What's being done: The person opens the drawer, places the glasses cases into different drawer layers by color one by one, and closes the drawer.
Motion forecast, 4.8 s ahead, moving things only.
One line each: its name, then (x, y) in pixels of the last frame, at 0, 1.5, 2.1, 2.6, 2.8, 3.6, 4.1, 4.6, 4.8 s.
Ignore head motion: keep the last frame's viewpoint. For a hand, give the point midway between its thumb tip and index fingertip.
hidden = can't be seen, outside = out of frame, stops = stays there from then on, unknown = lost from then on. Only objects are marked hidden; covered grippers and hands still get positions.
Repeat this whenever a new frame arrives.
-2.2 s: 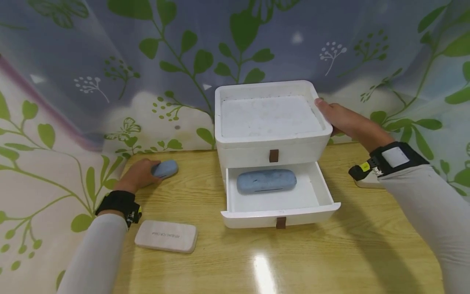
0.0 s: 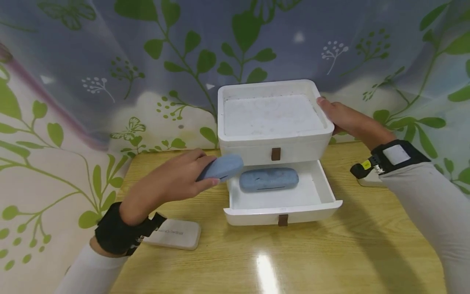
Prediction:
blue glasses case: (213, 173) (274, 197) stops
left hand: (218, 169) (276, 194) (276, 197) (277, 197) (284, 193) (291, 222) (275, 234) (283, 238) (285, 239)

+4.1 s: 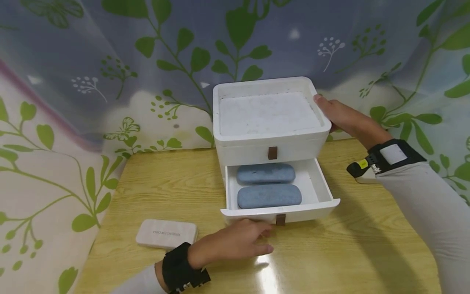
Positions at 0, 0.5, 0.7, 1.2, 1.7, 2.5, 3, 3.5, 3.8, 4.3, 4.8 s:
white drawer with brown tab: (280, 210) (280, 210) (280, 210) (280, 210) (280, 210) (280, 210) (278, 203) (276, 192) (274, 182) (272, 173) (271, 171)
left hand: (273, 234) (281, 238) (283, 239) (281, 226) (283, 227) (284, 222) (281, 215) (281, 201) (278, 191) (274, 182) (277, 175)

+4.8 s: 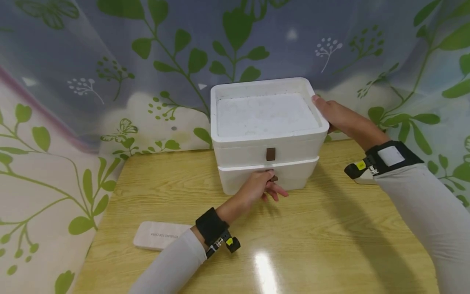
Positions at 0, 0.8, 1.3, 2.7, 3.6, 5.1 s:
white drawer with brown tab: hidden (267, 185) (267, 185) (267, 186) (268, 190) (272, 205)
left hand: (275, 176) (269, 180) (261, 191) (268, 188) (269, 197) (273, 218)

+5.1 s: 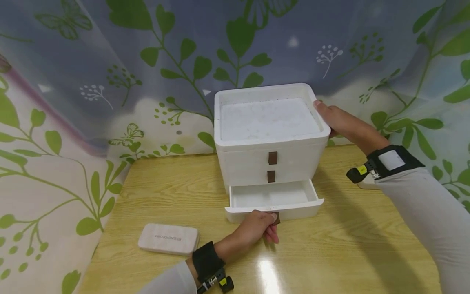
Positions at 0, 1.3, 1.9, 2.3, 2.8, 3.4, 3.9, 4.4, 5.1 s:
white drawer with brown tab: (274, 208) (276, 220) stops
pale pink glasses case: (168, 238) (168, 238) (168, 238) (168, 238) (168, 238) (168, 238) (169, 238) (170, 238) (183, 222)
left hand: (275, 221) (278, 238) (278, 239) (278, 240) (264, 237) (202, 226) (193, 233) (187, 236) (197, 217)

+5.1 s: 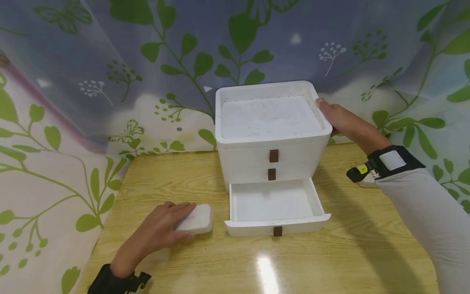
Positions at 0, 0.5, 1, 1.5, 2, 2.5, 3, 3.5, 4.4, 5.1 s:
pale pink glasses case: (184, 220) (213, 204) (243, 201) (264, 200) (274, 200) (274, 199) (268, 199) (265, 196) stops
left hand: (197, 215) (224, 199) (250, 196) (272, 195) (281, 200) (278, 203) (277, 197) (274, 197) (275, 195) (297, 179)

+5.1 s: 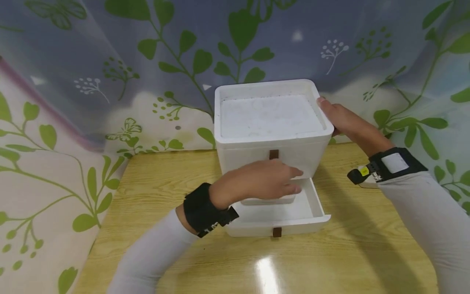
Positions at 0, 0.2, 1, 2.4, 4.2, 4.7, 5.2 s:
pale pink glasses case: (369, 180) (369, 180) (369, 180) (369, 180) hidden (378, 176) (378, 182)
left hand: (298, 180) (285, 157) (224, 108) (221, 112) stops
right hand: (311, 112) (310, 112) (311, 112) (330, 120) unknown

